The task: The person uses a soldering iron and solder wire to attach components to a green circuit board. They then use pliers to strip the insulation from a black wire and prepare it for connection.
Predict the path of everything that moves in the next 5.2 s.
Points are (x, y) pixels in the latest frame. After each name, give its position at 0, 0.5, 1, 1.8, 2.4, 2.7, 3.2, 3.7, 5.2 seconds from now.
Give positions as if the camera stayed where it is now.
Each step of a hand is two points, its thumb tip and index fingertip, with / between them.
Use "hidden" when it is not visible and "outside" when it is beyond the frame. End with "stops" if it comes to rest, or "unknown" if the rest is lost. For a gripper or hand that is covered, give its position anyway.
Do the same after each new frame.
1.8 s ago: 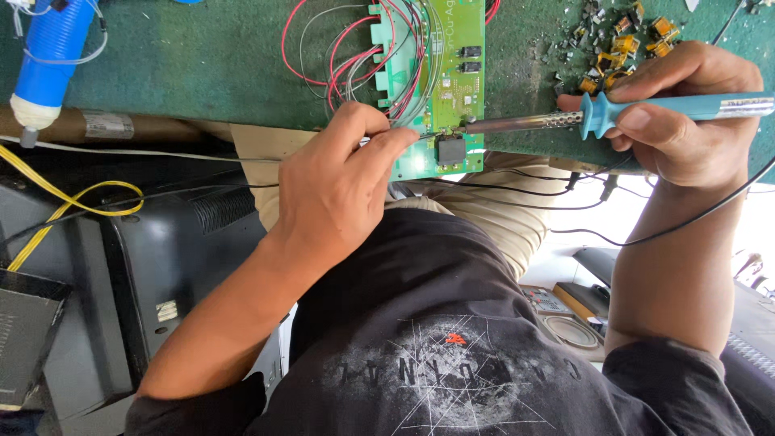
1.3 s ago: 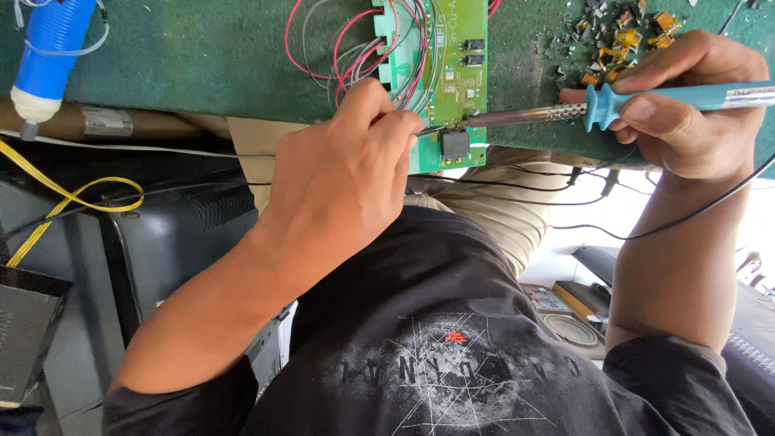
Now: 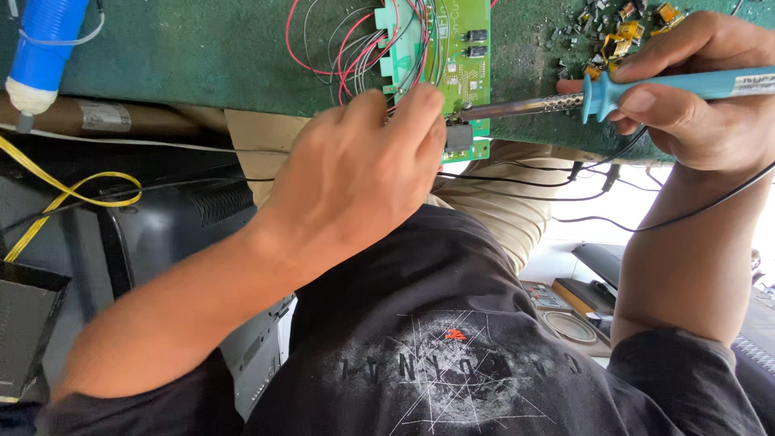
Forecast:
light blue soldering iron: (618, 94) (634, 91) (627, 96) (630, 96) (627, 96) (629, 90) outside (615, 81) (577, 160)
black tweezers: hidden hidden (426, 119) (438, 117) (438, 119) (429, 116) outside (441, 109) (404, 112)
small black square component: (459, 137) (459, 137) (459, 137) (459, 137) (459, 137) (457, 126) (412, 30) (451, 129) (436, 113)
left hand: (422, 113)/(412, 142) (410, 85)/(400, 100) (404, 119)/(411, 118) (400, 109)/(397, 146) (422, 120)/(432, 118) (411, 115)/(426, 108) outside (466, 136)/(421, 118) (420, 131)/(415, 102)
right hand: (625, 93)/(634, 69) (651, 87)/(652, 66) (636, 93)/(642, 74) (639, 91)/(644, 73) (634, 90)/(640, 72) (642, 83)/(645, 68) outside (634, 85)/(632, 70) (575, 165)/(581, 151)

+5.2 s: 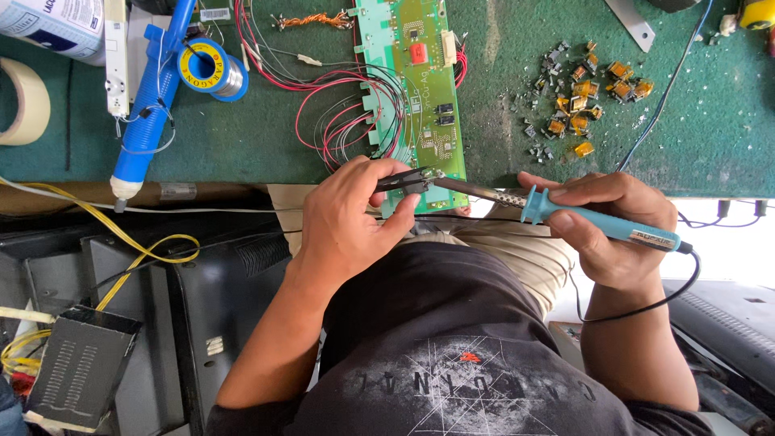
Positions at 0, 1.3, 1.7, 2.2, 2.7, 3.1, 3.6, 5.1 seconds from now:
light blue soldering iron: (559, 212) (626, 202) (639, 218) (732, 168) outside outside hidden outside
black tweezers: (394, 182) (314, 170) (337, 221) hidden hidden hidden hidden (271, 84)
small black square component: (414, 183) (352, 179) (393, 217) (406, 169) (415, 138) (418, 154) (436, 143) (416, 142)
orange-handled pliers: outside outside outside outside outside outside outside (571, 198)
left hand: (409, 195)/(402, 173) (355, 200)/(345, 166) (393, 233)/(374, 197) (427, 193)/(422, 166) (408, 142)/(402, 117) (411, 166)/(410, 139) (414, 153)/(416, 109) (414, 154)/(418, 119)
right hand: (557, 217)/(563, 203) (652, 223)/(654, 209) (670, 239)/(668, 219) (753, 198)/(755, 169) outside outside outside (578, 221)/(569, 175)

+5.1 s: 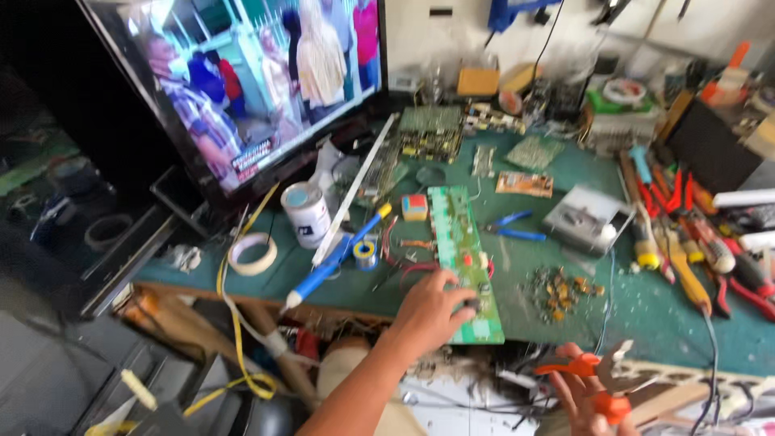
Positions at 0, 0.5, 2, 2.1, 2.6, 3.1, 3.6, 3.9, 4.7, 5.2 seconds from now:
small black square component: (471, 304) (467, 272) (488, 344) (488, 346) (473, 354) (477, 364) (485, 374) (487, 376) (485, 382) (477, 383)
orange-handled pliers: (593, 381) (576, 402) (505, 400) (506, 402) (500, 402) (508, 401) (505, 408) (510, 406) (504, 408) (519, 398)
left hand: (470, 309)/(472, 293) (466, 285)/(462, 267) (491, 355)/(479, 335) (492, 357)/(480, 336) (473, 359)/(465, 346) (476, 369)/(468, 353) (485, 376)/(476, 365) (489, 380)/(476, 370) (481, 368)/(485, 394) (472, 360)/(484, 397)
right hand: (602, 395)/(584, 359) (570, 423)/(555, 417) (499, 412)/(494, 406) (499, 412)/(493, 409) (495, 410)/(493, 416) (520, 416)/(495, 425) (499, 421)/(490, 409) (503, 415)/(498, 410) (500, 413)/(502, 421) (512, 408)/(503, 401)

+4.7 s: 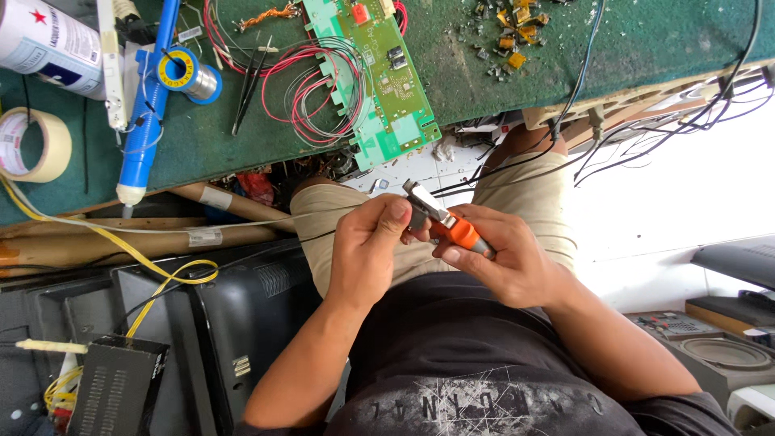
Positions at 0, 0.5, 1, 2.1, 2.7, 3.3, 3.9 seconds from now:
small black square component: (417, 216) (407, 220) (430, 236) (426, 215) (425, 218) (396, 211) (403, 206)
orange-handled pliers: (451, 224) (467, 210) (480, 193) (480, 171) (473, 170) (466, 209) (456, 226)
left hand: (408, 202)/(421, 230) (394, 194)/(421, 232) (422, 216)/(438, 254) (423, 225)/(427, 223) (422, 227)/(428, 224) (399, 224)/(393, 223) (402, 217)/(399, 219)
right hand: (441, 253)/(447, 254) (454, 246)/(443, 235) (442, 243)/(447, 210) (441, 225)/(449, 206) (448, 207)/(447, 207) (445, 231)/(466, 221) (441, 248)/(458, 248)

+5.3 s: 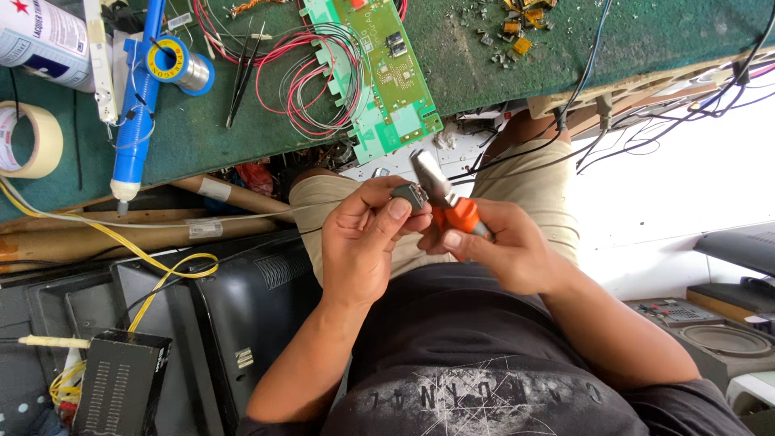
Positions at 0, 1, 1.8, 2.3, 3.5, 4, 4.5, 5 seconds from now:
small black square component: (408, 197) (408, 190) (404, 204) (408, 204) (421, 216) (411, 177) outside hidden
orange-handled pliers: (454, 206) (450, 207) (450, 220) (454, 220) (498, 169) (473, 93) outside outside
left hand: (403, 201)/(405, 204) (410, 200)/(408, 189) (398, 214)/(403, 199) (398, 216)/(403, 198) (433, 228)/(414, 209) (424, 181)/(404, 167) (395, 8)/outside outside
right hand: (438, 241)/(441, 250) (434, 233)/(443, 227) (437, 249)/(444, 263) (440, 250)/(447, 261) (452, 204)/(455, 189) (452, 149)/(453, 163) outside outside

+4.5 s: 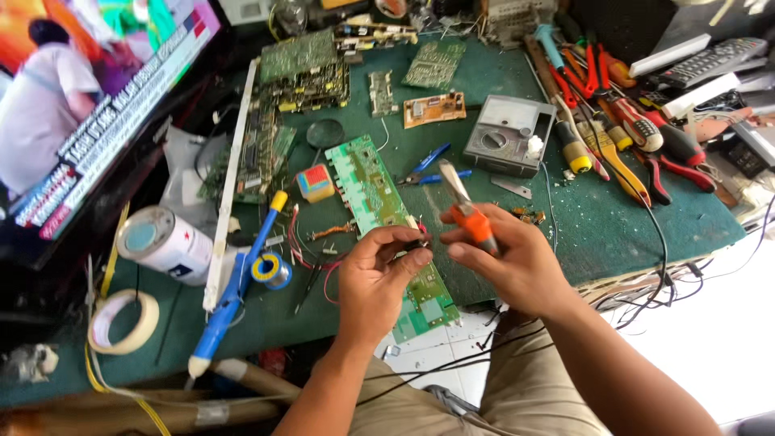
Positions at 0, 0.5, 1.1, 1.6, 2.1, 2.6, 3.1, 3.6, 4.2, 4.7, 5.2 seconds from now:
small black square component: (415, 245) hidden hidden hidden hidden (415, 174) (430, 173) (423, 172) (424, 177) (390, 152) (393, 152)
orange-handled pliers: (471, 216) (439, 125) (443, 165) (448, 168) (500, 142) (453, 137) (446, 137) (445, 141) (444, 144) (447, 146) (436, 152)
left hand: (430, 253)/(414, 237) (425, 163)/(414, 153) (436, 185)/(430, 179) (419, 183)/(415, 174) (426, 175)/(425, 164) (417, 173)/(409, 155) (425, 171)/(416, 163) (419, 173)/(409, 167) (415, 175)/(407, 167) (385, 157)/(374, 145) (394, 164)/(390, 142)
right hand: (448, 252)/(450, 240) (429, 162)/(432, 149) (446, 196)/(448, 173) (436, 199)/(428, 172) (489, 149)/(483, 139) (439, 173)/(440, 158) (436, 165)/(436, 165) (430, 176)/(434, 168) (435, 181)/(436, 177) (437, 172)/(442, 163) (432, 179)/(438, 158)

